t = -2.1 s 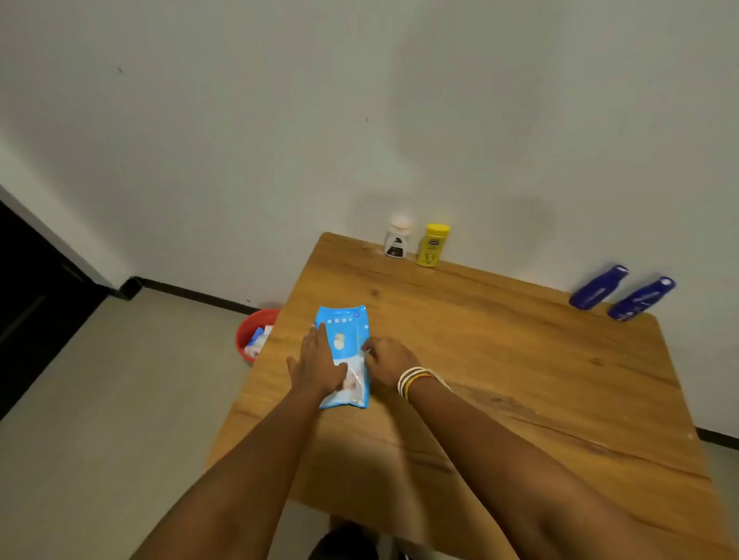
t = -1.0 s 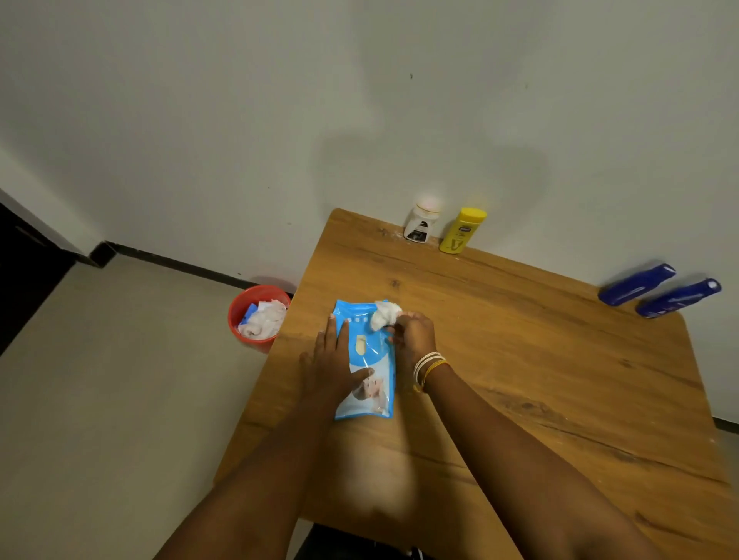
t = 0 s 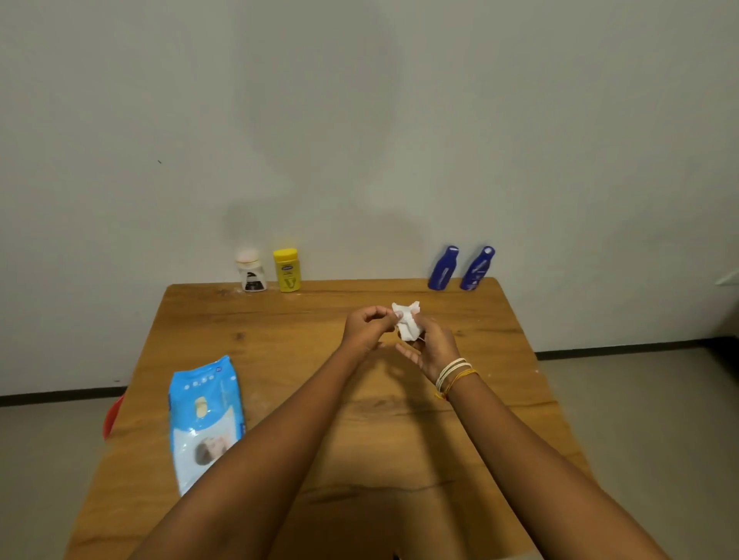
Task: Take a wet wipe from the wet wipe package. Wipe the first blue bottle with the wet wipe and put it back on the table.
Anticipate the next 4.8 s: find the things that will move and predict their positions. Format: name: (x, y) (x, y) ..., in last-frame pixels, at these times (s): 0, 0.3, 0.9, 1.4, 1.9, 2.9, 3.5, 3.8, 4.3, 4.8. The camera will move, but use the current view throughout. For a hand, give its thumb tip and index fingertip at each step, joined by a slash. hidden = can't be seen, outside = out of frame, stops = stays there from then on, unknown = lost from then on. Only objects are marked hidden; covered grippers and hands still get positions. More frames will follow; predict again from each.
white wet wipe: (408, 321) (454, 318) (497, 302) (504, 300) (503, 314) (532, 273) (447, 323) (474, 332) (464, 334) (448, 268)
blue lotion bottle: (477, 269) (477, 269) (477, 269) (477, 269) (480, 265) (468, 302) (447, 317) (453, 324) (447, 305) (443, 307)
left hand: (398, 317)/(394, 321) (431, 301)/(434, 303) (460, 277)/(462, 283) (484, 275)/(466, 272) (485, 271)/(474, 267) (452, 285)/(487, 303) (439, 311)/(466, 321) (440, 307)/(477, 323) (440, 306)/(464, 314) (440, 295)/(470, 290)
right hand: (408, 317)/(400, 316) (467, 314)/(455, 314) (503, 288)/(497, 290) (514, 290)/(512, 297) (512, 306)/(510, 311) (548, 272)/(536, 271) (455, 362)/(439, 328) (495, 357)/(480, 329) (450, 372)/(434, 341) (457, 310)/(446, 275)

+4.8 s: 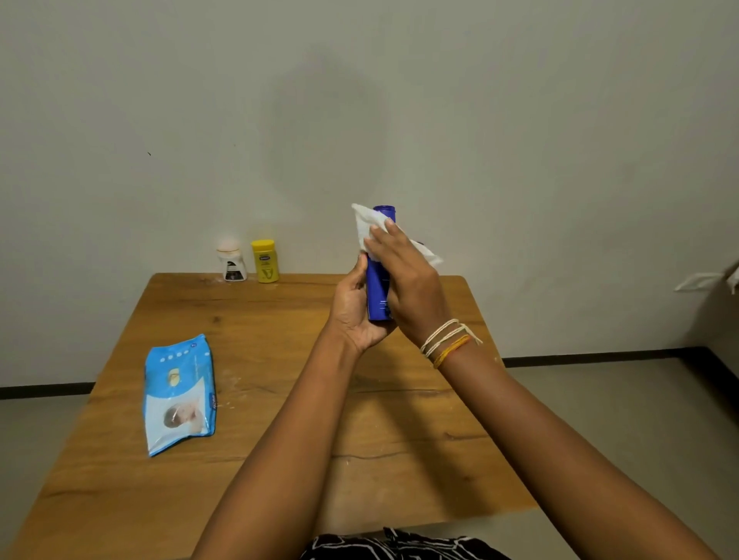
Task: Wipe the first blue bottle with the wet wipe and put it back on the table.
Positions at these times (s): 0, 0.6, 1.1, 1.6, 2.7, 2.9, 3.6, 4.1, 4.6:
white wet wipe: (379, 229) (374, 217) (367, 301) (372, 319) (375, 314) (381, 257) (381, 249) (374, 254) (381, 287)
blue lotion bottle: (380, 267) (379, 275) (359, 262) (355, 271) (378, 287) (382, 291) (380, 294) (377, 298) (373, 296)
left hand: (376, 254)/(405, 254) (373, 252)/(396, 266) (346, 246)/(386, 260) (337, 249)/(376, 266) (365, 270)/(393, 285) (369, 272)/(396, 275) (371, 273)/(401, 278) (372, 271)/(389, 284) (373, 268)/(394, 281)
right hand: (387, 265)/(378, 235) (378, 248)/(387, 219) (386, 312)/(377, 293) (385, 349)/(367, 319) (380, 341)/(372, 317) (390, 295)/(391, 268) (390, 296)/(385, 260) (386, 278)/(382, 252) (406, 302)/(389, 282)

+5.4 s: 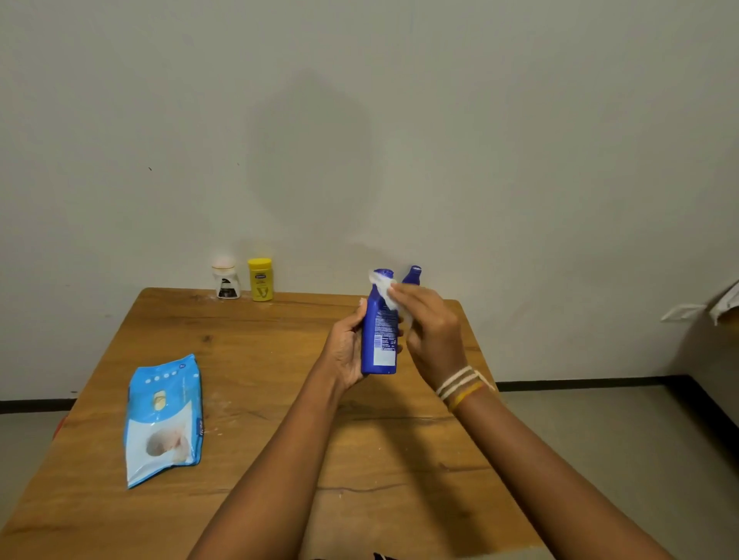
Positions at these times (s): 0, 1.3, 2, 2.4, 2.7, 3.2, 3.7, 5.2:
white wet wipe: (385, 289) (365, 322) (346, 360) (346, 312) (363, 323) (372, 322) (373, 336) (389, 292)
blue lotion bottle: (380, 324) (366, 329) (359, 325) (352, 334) (352, 333) (352, 336) (354, 341) (375, 327)
left hand: (371, 301)/(393, 307) (358, 298)/(384, 311) (360, 295)/(387, 307) (362, 295)/(388, 305) (350, 298)/(372, 303) (344, 327)/(352, 323) (346, 334)/(361, 337) (366, 292)/(389, 301)
right hand: (402, 320)/(395, 300) (387, 362)/(372, 334) (369, 387)/(347, 358) (363, 339)/(349, 312) (386, 345)/(370, 321) (392, 345)/(379, 315) (398, 353)/(386, 337) (397, 313)/(392, 295)

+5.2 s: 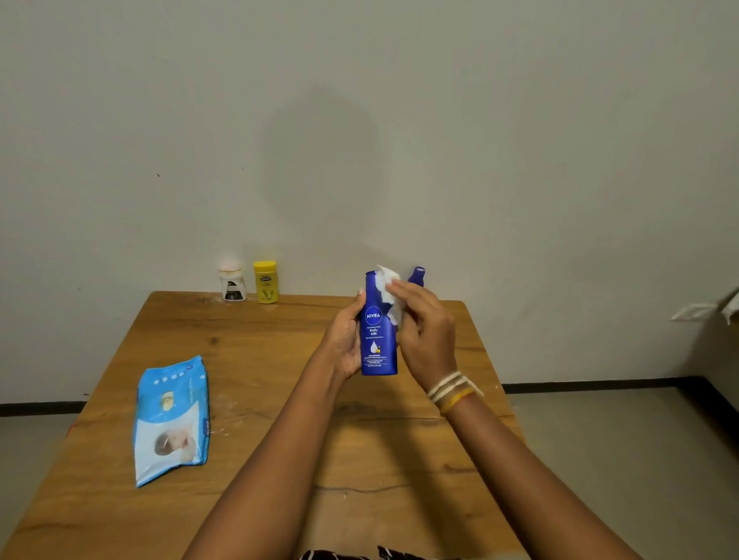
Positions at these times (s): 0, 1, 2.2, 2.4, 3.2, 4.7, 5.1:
white wet wipe: (390, 291) (363, 365) (419, 266) (399, 270) (398, 297) (397, 296) (420, 297)
blue lotion bottle: (378, 327) (370, 322) (368, 326) (368, 327) (367, 330) (379, 347) (373, 342)
left hand: (368, 292)/(391, 301) (366, 298)/(387, 304) (380, 338)/(398, 319) (375, 342)/(394, 324) (372, 347)/(390, 328) (379, 356)/(404, 334) (394, 324)/(391, 322)
right hand: (398, 312)/(393, 294) (389, 394)/(369, 372) (430, 270)/(430, 244) (420, 282)/(409, 257) (418, 310)/(407, 286) (405, 291)/(393, 299) (415, 302)/(417, 295)

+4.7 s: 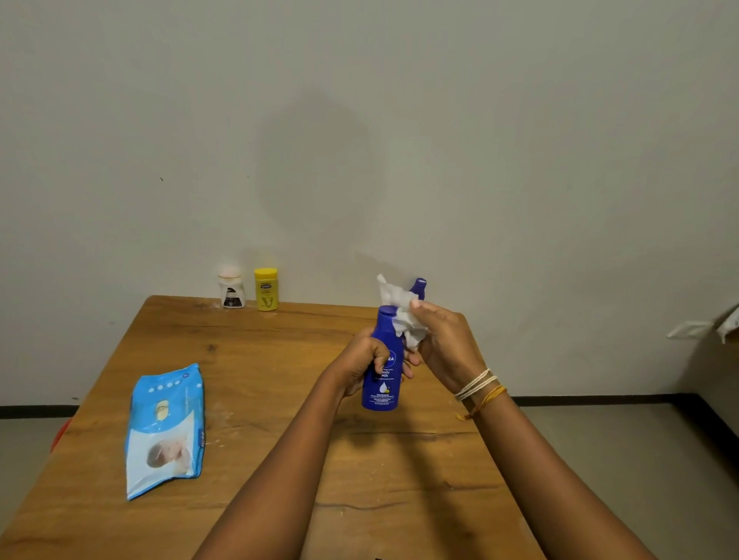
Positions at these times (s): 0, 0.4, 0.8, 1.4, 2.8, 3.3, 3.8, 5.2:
white wet wipe: (403, 311) (425, 312) (383, 356) (371, 349) (367, 309) (397, 307) (381, 375) (364, 314)
blue lotion bottle: (383, 361) (377, 356) (360, 347) (372, 359) (366, 336) (380, 337) (371, 328) (370, 341)
left hand: (384, 371)/(409, 348) (399, 339)/(395, 336) (363, 302)/(382, 324) (378, 317)/(398, 327) (356, 292)/(380, 293) (373, 289)/(396, 295) (373, 289)/(382, 302) (362, 312)/(383, 316)
right hand: (411, 306)/(399, 313) (420, 317)/(422, 310) (404, 362)/(383, 339) (383, 407)/(365, 370) (380, 345)/(378, 317) (424, 329)/(410, 313) (404, 401)/(392, 376) (384, 345)/(370, 312)

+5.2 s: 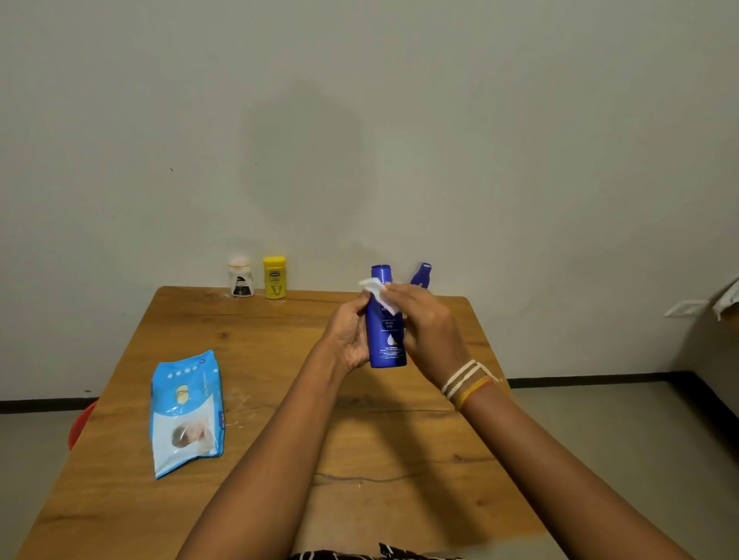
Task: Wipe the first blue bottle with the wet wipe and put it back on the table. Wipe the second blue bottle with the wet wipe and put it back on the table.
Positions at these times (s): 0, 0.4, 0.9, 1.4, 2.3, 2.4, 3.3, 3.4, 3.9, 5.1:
white wet wipe: (380, 293) (379, 353) (437, 311) (467, 293) (448, 297) (450, 296) (447, 316) (449, 305) (436, 328) (369, 302)
blue lotion bottle: (385, 320) (390, 307) (431, 293) (458, 280) (442, 284) stops
blue lotion bottle: (421, 277) (421, 277) (421, 277) (421, 277) (421, 277) (421, 277) (418, 276) (427, 285) (409, 330) (361, 327)
left hand: (376, 293)/(396, 297) (379, 284)/(403, 294) (422, 270)/(437, 278) (450, 265)/(453, 264) (445, 298)/(432, 288) (445, 299)/(428, 288) (431, 275)/(417, 274) (430, 270)/(421, 273) (395, 295)/(411, 311) (354, 298)/(378, 310)
right hand: (400, 322)/(385, 291) (403, 376)/(390, 351) (438, 345)/(438, 312) (452, 291)/(458, 288) (440, 295)/(443, 289) (440, 296)/(444, 288) (447, 313)/(446, 311) (448, 304)/(447, 301) (433, 326)/(431, 320) (386, 322)/(375, 305)

